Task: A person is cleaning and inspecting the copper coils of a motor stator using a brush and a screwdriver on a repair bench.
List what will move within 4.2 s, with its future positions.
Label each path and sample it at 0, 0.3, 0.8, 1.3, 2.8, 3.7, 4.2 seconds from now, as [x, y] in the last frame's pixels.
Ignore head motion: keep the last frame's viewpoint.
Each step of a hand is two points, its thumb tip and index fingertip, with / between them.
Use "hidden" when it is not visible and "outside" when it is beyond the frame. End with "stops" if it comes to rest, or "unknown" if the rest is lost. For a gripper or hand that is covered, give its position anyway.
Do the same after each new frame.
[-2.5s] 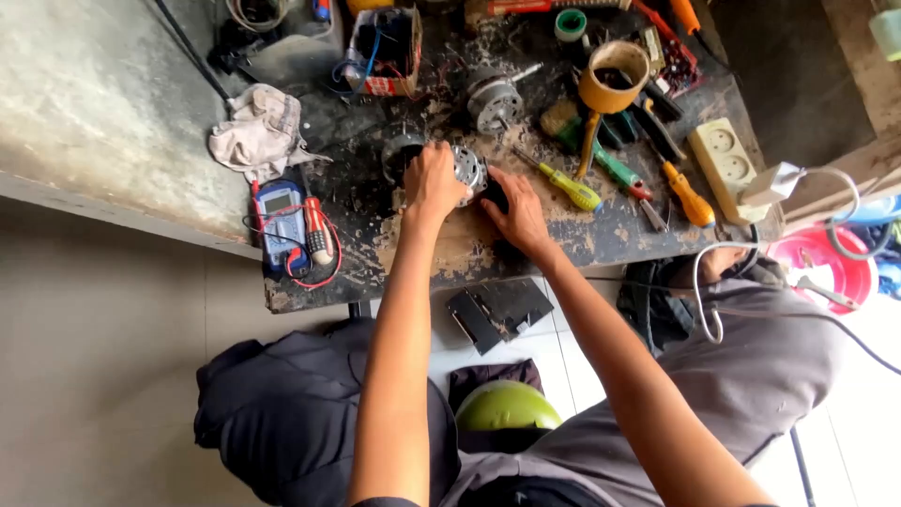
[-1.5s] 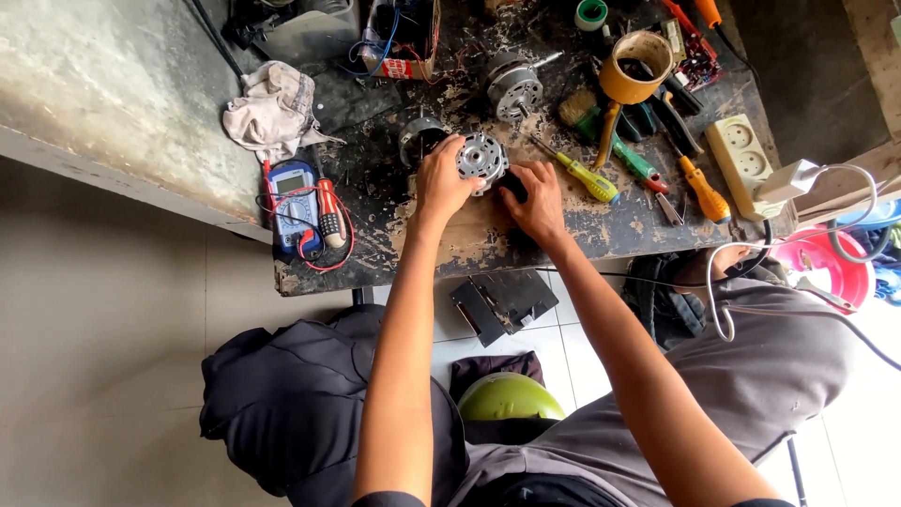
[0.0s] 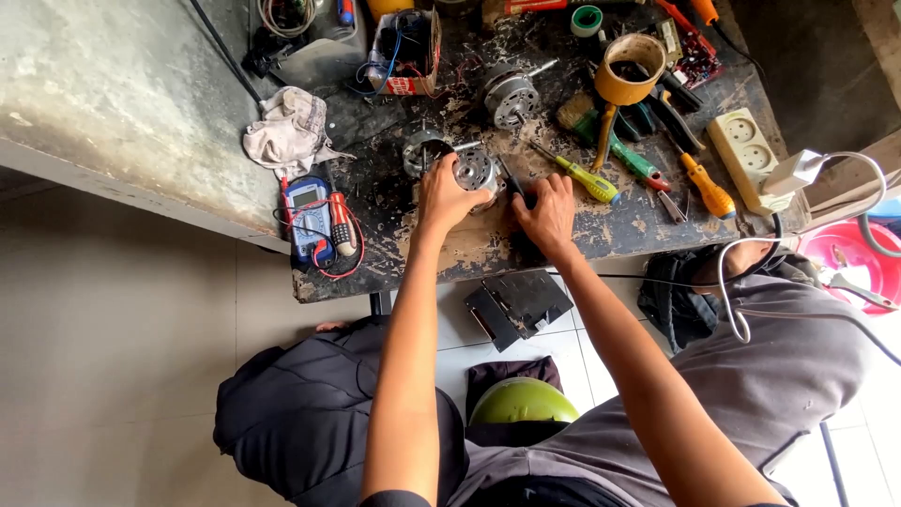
left hand: [489, 198]/[455, 161] [486, 187]/[448, 157] [482, 176]/[441, 160] [483, 177]/[440, 157] [483, 179]/[443, 158] [486, 204]/[454, 164] [488, 202]/[455, 165]
right hand: [513, 198]/[532, 198] [517, 193]/[533, 196] [517, 189]/[525, 185] [522, 186]/[528, 182] [519, 188]/[527, 180] [510, 193]/[518, 182] [516, 191]/[525, 180]

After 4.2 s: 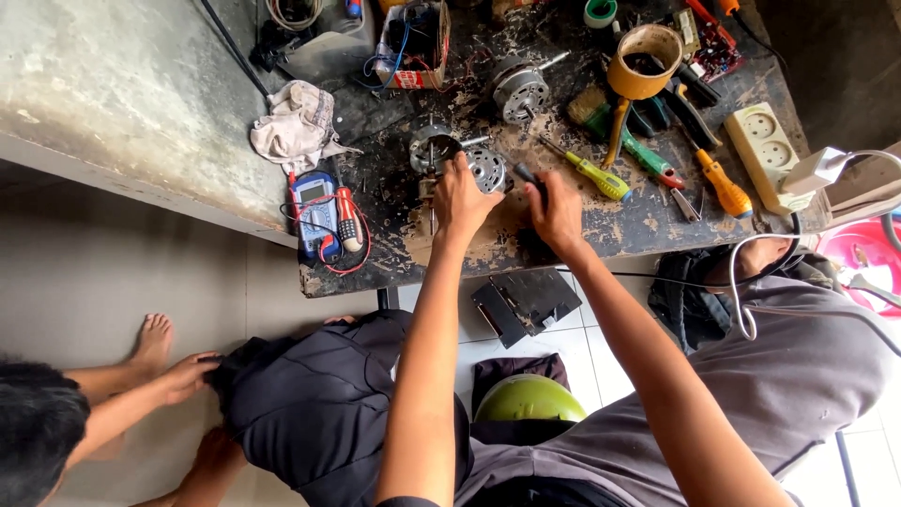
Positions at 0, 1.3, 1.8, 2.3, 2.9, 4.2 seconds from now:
silver motor end cover: [483, 169] [486, 164] [487, 165] [482, 166] [483, 165] [447, 134]
left hand: [496, 197]/[462, 159] [496, 193]/[465, 155] [498, 192]/[463, 153] [495, 194]/[460, 155] [494, 192]/[460, 155] [417, 119]/[450, 129]

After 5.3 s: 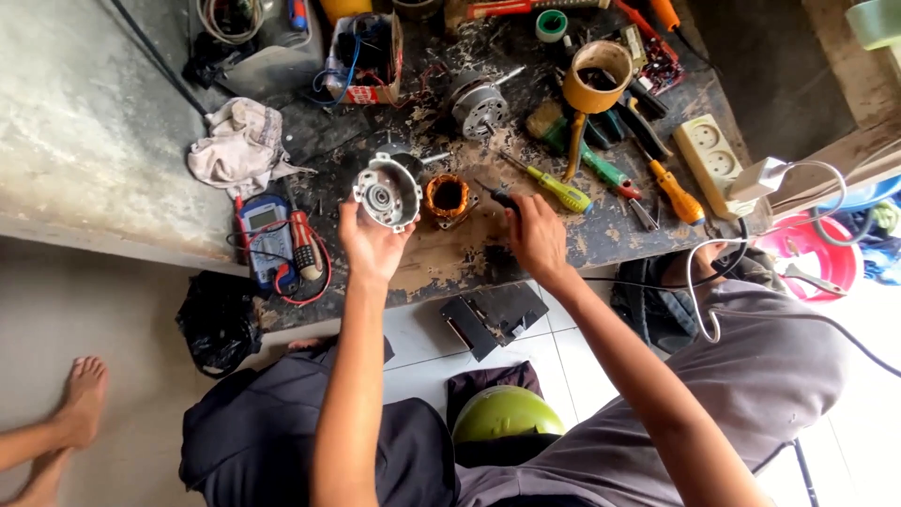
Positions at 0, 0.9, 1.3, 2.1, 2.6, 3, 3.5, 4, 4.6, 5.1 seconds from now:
silver motor end cover: [386, 194] [388, 213] [410, 203] [434, 181] [447, 164] [456, 143] [494, 135] [456, 149] [453, 161] [451, 149]
black-handled screwdriver: [501, 199] [496, 222] stops
green paintbrush with red tip: [587, 154] [578, 130] [568, 160] [485, 183] [470, 208] [516, 174] [523, 145] [505, 163] [494, 208] [500, 191]
left hand: [355, 189]/[377, 190] [355, 216]/[386, 208] [375, 205]/[403, 199] [401, 165]/[428, 160] [443, 164]/[462, 166] [442, 130]/[448, 129] [485, 113]/[494, 122] [445, 127]/[456, 134] [436, 152]/[446, 158] [433, 137]/[443, 150]
right hand: [507, 208]/[512, 197] [610, 159]/[623, 164] [607, 190]/[602, 191] [535, 224]/[529, 211] [519, 246]/[514, 248] [555, 220]/[554, 214] [563, 197]/[560, 196] [558, 208]/[551, 187] [512, 231]/[507, 219] [519, 213]/[516, 208]

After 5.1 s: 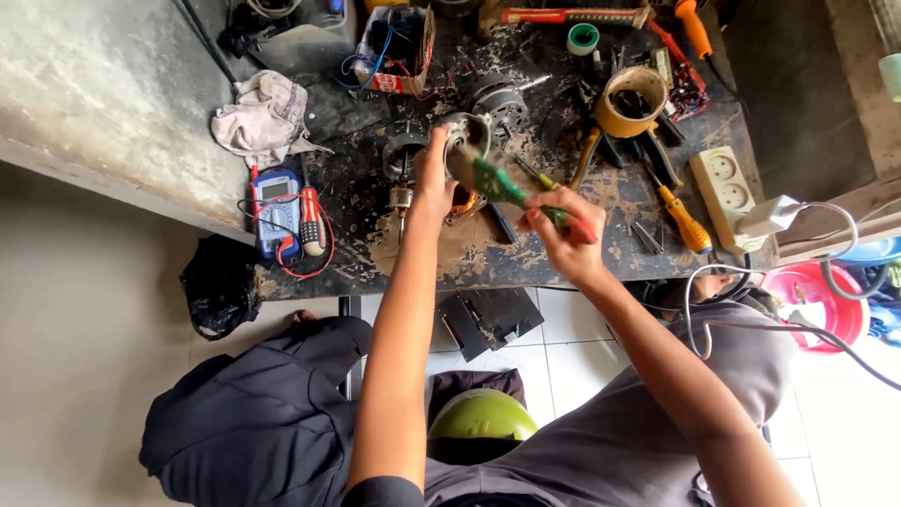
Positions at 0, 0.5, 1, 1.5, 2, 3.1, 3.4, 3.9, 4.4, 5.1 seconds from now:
silver motor end cover: [466, 142] [477, 151] [479, 153] [474, 151] [478, 152] [471, 161] [474, 155] [460, 162] [460, 160] [474, 151]
green paintbrush with red tip: [507, 187] [516, 189] [533, 177] [503, 197] [515, 176] [509, 193] [503, 202] [538, 171] [527, 194] [518, 193]
left hand: [450, 128]/[458, 142] [462, 140]/[469, 148] [470, 137]/[475, 148] [450, 142]/[459, 155] [461, 130]/[464, 145] [457, 142]/[460, 152] [459, 140]/[469, 154] [442, 140]/[457, 144] [442, 147]/[451, 151] [457, 143]/[464, 146]
right hand: [522, 211]/[520, 206] [532, 213]/[527, 214] [548, 206]/[539, 202] [520, 225]/[517, 223] [533, 208]/[528, 209] [523, 221]/[523, 224] [517, 228]/[515, 229] [563, 201]/[559, 197] [546, 216]/[545, 210] [544, 218]/[542, 214]

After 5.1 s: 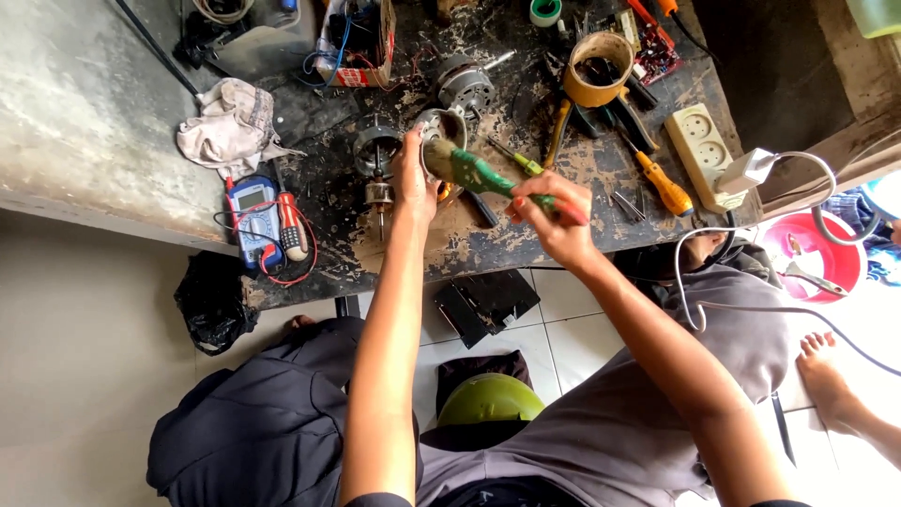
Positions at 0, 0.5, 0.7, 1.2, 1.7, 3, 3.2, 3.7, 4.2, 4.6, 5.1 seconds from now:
silver motor end cover: [441, 138] [452, 137] [450, 147] [462, 154] [461, 152] [440, 140] [438, 137] [462, 166] stops
green paintbrush with red tip: [486, 176] [556, 126] [519, 154] [523, 152] [540, 127] [540, 137] [546, 139] [511, 173] [522, 169] [519, 167] [512, 173]
left hand: [422, 131]/[431, 134] [458, 145]/[416, 119] [473, 166]/[421, 105] [473, 169]/[442, 113] [472, 171]/[437, 114] [454, 146]/[397, 120] [410, 131]/[411, 126] [443, 149]/[434, 144] [443, 156]/[441, 147] stops
right hand: [514, 199]/[511, 195] [595, 152]/[593, 145] [558, 166]/[559, 160] [560, 171]/[561, 162] [573, 151]/[574, 145] [587, 163]/[589, 154] [580, 163]/[581, 155] [529, 205]/[525, 209] [550, 186]/[550, 183] stops

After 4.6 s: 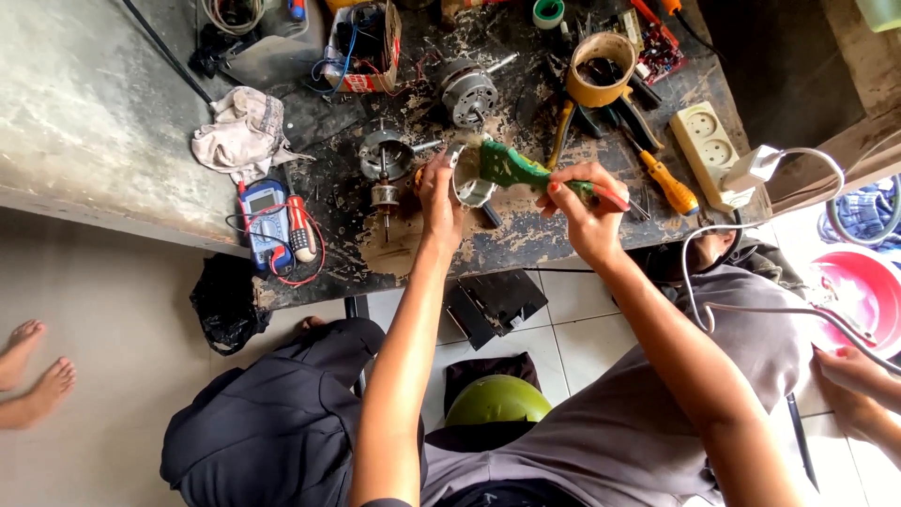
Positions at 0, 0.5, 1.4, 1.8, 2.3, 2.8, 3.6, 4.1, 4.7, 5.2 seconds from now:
silver motor end cover: [470, 172] [465, 171] [454, 166] [444, 166] [457, 174] [453, 167] [456, 169] [465, 171] [450, 160] [448, 159]
green paintbrush with red tip: [520, 168] [512, 174] [507, 185] [512, 177] [491, 185] [516, 169] [513, 169] [519, 162] [526, 156] [536, 153]
left hand: [449, 161]/[448, 152] [445, 155]/[445, 146] [427, 165]/[437, 163] [417, 160]/[436, 163] [434, 160]/[443, 165] [424, 160]/[434, 155] [475, 188]/[429, 131] [473, 193]/[434, 131] [464, 190]/[419, 129] [438, 165]/[433, 139]
right hand: [550, 185]/[548, 181] [550, 189]/[547, 185] [541, 196]/[545, 190] [539, 197]/[541, 193] [517, 226]/[509, 229] [574, 180]/[573, 172] [559, 177]/[561, 171] [554, 182]/[556, 173] [573, 170]/[574, 162] [597, 172]/[597, 163]

